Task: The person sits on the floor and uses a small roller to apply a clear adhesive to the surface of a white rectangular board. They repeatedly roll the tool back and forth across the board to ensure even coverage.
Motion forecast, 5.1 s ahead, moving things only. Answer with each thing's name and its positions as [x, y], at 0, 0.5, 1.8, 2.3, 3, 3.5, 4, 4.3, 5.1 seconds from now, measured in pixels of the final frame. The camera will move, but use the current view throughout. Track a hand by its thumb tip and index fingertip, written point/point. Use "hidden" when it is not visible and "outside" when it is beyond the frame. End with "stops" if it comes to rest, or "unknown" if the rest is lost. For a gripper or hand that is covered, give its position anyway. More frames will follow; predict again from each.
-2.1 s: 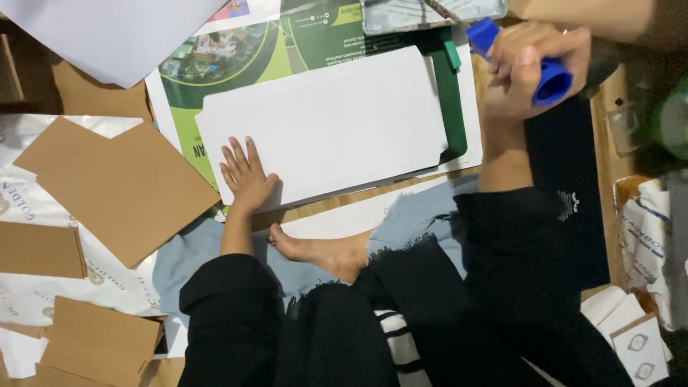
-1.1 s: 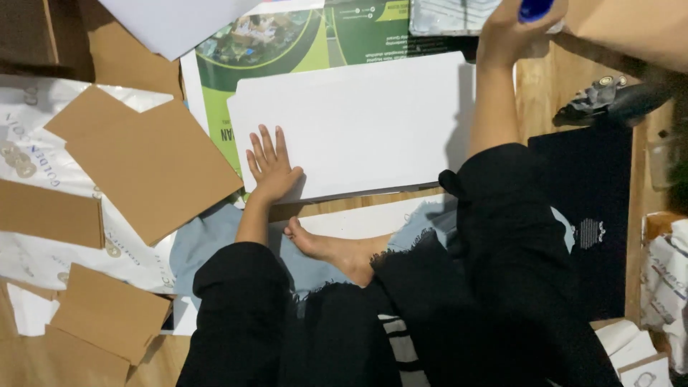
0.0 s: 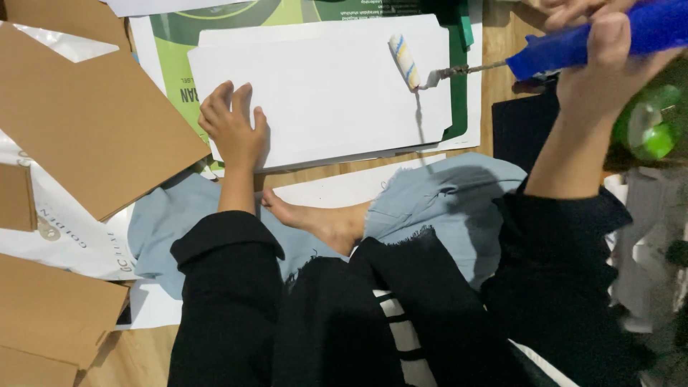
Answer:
small paint roller with blue handle: [522, 62] [472, 22] [445, 71] [549, 156] [519, 188] [501, 164] [515, 112] [497, 110] [526, 138]
left hand: [255, 112]/[250, 91] [238, 104]/[215, 75] [236, 112]/[197, 83] [229, 109]/[195, 80] [231, 106]/[193, 77] [232, 106]/[196, 76] [235, 107]/[203, 79] stops
right hand: [599, 26]/[613, 10] outside/[523, 10] [502, 36]/[494, 53] [591, 171]/[626, 157] [528, 196]/[530, 198] [498, 175]/[495, 177] [513, 116]/[519, 114] [491, 122]/[495, 120] [529, 141]/[534, 152]

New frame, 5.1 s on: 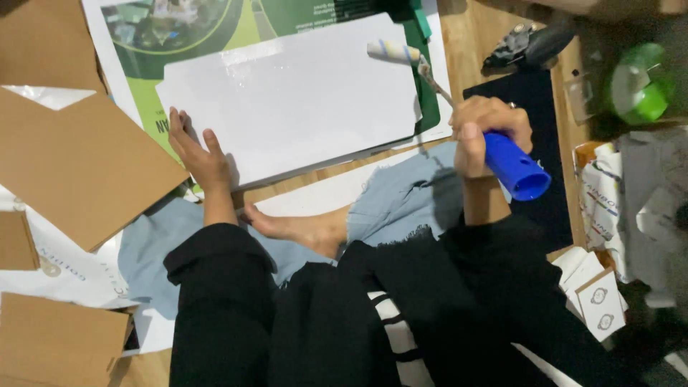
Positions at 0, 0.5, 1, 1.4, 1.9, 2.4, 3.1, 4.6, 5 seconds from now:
small paint roller with blue handle: [468, 120] outside outside outside [515, 142] [374, 147] [476, 138] [640, 79] [635, 35]
left hand: [207, 129]/[174, 109] [204, 136]/[182, 114] [209, 134]/[188, 114] [209, 136]/[186, 116] [206, 133]/[184, 113] [203, 139]/[185, 117] [206, 136]/[186, 118] [211, 134]/[187, 114] [212, 130]/[188, 111]
right hand: [470, 123]/[479, 133] outside outside [383, 9]/outside [600, 165]/[584, 131] [412, 103]/[436, 94] [528, 93]/[559, 95] outside outside

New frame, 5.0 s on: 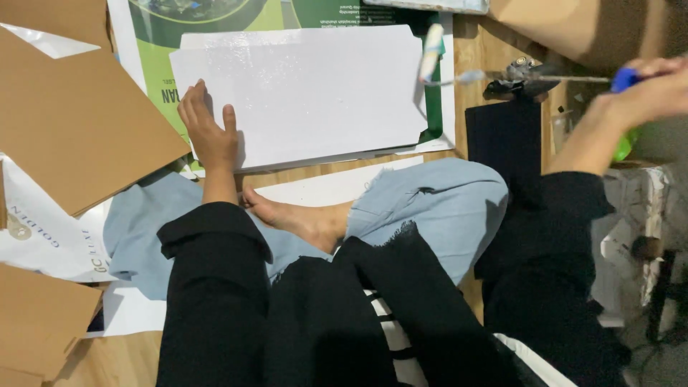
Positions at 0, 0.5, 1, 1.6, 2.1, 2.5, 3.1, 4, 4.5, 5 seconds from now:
small paint roller with blue handle: [621, 80] [572, 41] [487, 100] [378, 133] [330, 123] [299, 108] [277, 176] [192, 183] [192, 158] [232, 155]
left hand: [225, 104]/[202, 82] [225, 104]/[202, 82] [207, 106]/[192, 80] [80, 152]/[141, 123] [70, 152]/[122, 116] [58, 157]/[107, 116] [116, 124]/[153, 120] [124, 127]/[158, 121] [134, 121]/[168, 121] [127, 121]/[168, 121]
right hand: [685, 63]/[672, 70] [639, 7]/[636, 19] [543, 59]/[577, 52] [415, 92]/[430, 96] [359, 71]/[375, 77] [321, 50]/[339, 59] [329, 207]/[338, 181] [203, 209]/[219, 209] [207, 182]/[216, 183] [254, 171]/[262, 173]

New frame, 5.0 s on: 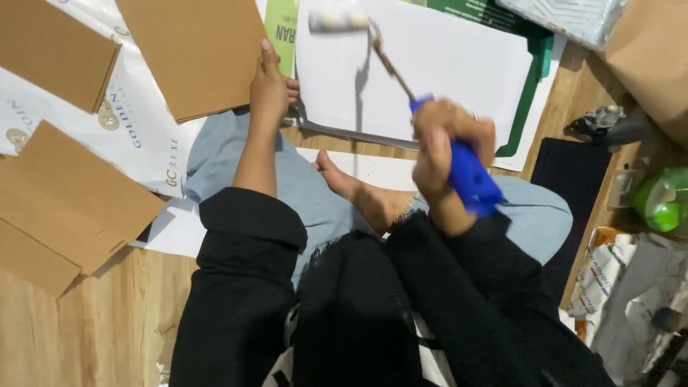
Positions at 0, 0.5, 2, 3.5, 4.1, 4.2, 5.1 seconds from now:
small paint roller with blue handle: [420, 106] [465, 195] [531, 187] [639, 171] [534, 142] [538, 150] outside
left hand: [263, 44]/[281, 57] [270, 50]/[283, 72] [285, 58]/[289, 67] [295, 55]/[300, 52] [298, 69]/[301, 58] [298, 69]/[301, 60] [297, 70]/[296, 52]
right hand: [439, 129]/[442, 133] [489, 238]/[493, 235] [578, 209]/[586, 223] outside [590, 124]/[619, 134] [584, 132]/[624, 140] outside

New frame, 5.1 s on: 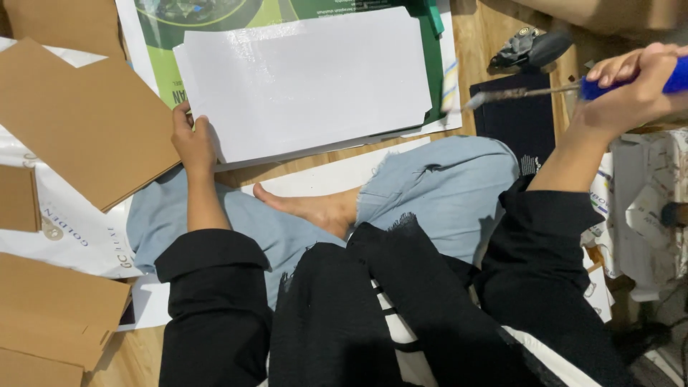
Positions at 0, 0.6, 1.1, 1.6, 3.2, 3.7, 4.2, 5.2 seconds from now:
small paint roller with blue handle: [588, 88] [453, 62] [511, 68] [482, 63] [488, 24] [486, 41] [485, 32] [485, 7]
white rectangular sheet with notched corners: [305, 86] [309, 82] [333, 72] [353, 69] hidden outside hidden hidden
left hand: [200, 120]/[194, 104] [194, 117]/[191, 108] [179, 114]/[180, 108] [183, 87]/[184, 87] unknown
right hand: [649, 55]/[639, 77] [495, 96]/[498, 84] [565, 95]/[547, 104] [493, 84]/[497, 93] [532, 51]/[522, 45] [519, 63]/[510, 52] [485, 63]/[481, 47] [517, 40]/[488, 36]

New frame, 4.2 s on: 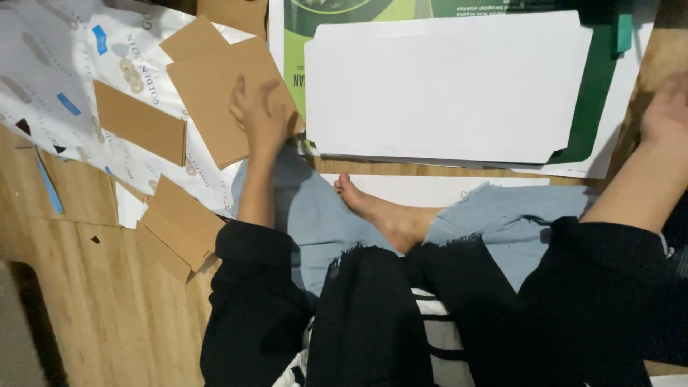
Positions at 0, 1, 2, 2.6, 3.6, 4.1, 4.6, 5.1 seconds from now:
stack of square brown cardboard pieces: [231, 101] [231, 101] [231, 101] [231, 101] [231, 101] [248, 96] [239, 91] [236, 79]
left hand: [277, 108]/[276, 83] [302, 121]/[305, 129] [307, 118]/[306, 123] [400, 99]/[354, 38] [290, 95]/[245, 67] [210, 109]/[183, 107] [200, 98]/[200, 97] [224, 119]/[195, 111]
right hand: outside outside outside outside outside outside/[678, 86] outside/[677, 88] outside

